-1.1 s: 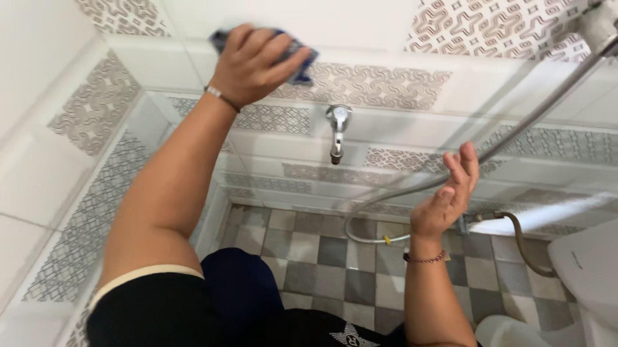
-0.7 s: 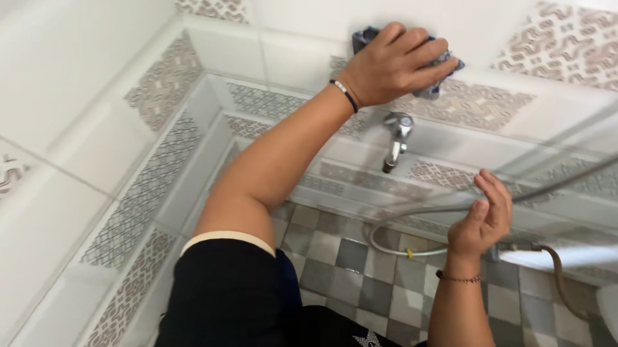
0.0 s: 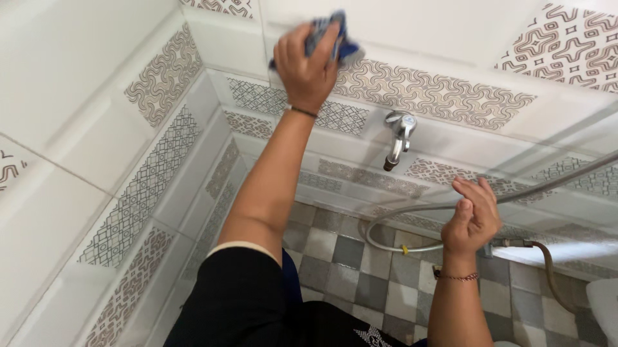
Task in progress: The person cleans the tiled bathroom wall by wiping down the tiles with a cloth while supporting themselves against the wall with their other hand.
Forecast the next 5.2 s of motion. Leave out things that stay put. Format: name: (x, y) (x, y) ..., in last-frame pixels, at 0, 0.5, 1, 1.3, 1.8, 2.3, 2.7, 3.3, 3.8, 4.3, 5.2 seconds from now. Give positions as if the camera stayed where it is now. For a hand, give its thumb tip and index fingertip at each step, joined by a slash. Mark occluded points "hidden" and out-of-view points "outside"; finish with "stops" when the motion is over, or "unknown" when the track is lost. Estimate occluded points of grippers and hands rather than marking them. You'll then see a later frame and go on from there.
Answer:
blue and gray striped cloth: (323, 43) (326, 160) (389, 227) (385, 237) (486, 95) (348, 47) (522, 120) (471, 140) (410, 61) (324, 80) (430, 88)
left hand: (331, 48)/(334, 30) (347, 177)/(319, 146) (387, 211)/(395, 197) (392, 226)/(396, 199) (321, 90)/(301, 61) (310, 91)/(292, 61) (313, 92)/(293, 62) (316, 88)/(296, 56) (308, 100)/(294, 65) (291, 111)/(268, 71) (315, 104)/(288, 67)
right hand: (466, 197)/(455, 183) (373, 221)/(383, 190) (405, 220)/(413, 211) (395, 236)/(389, 216) (495, 82)/(502, 75) (348, 64)/(335, 53) (505, 110)/(528, 112) (472, 133)/(488, 125) (417, 57)/(407, 48) (319, 92)/(316, 86) unknown

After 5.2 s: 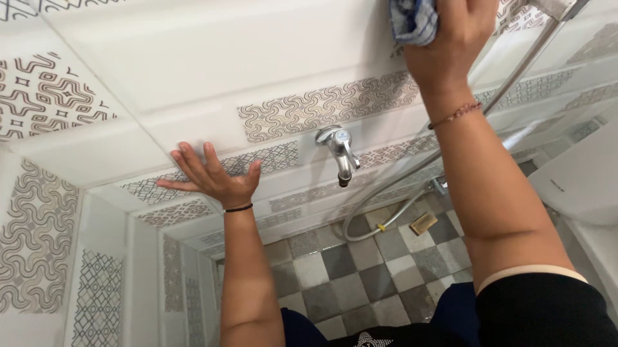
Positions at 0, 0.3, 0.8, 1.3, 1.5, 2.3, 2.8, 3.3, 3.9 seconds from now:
blue and gray striped cloth: (360, 99) (391, 85) (305, 36) (364, 53) (454, 5) (372, 181) (394, 270) (416, 292) (445, 322)
left hand: (258, 162)/(210, 144) (256, 162)/(211, 140) (253, 163)/(215, 141) (250, 159)/(214, 138) (251, 160)/(215, 137) (238, 170)/(200, 147) (420, 279)/(425, 259) (420, 271)/(420, 241) (457, 306)/(454, 298)

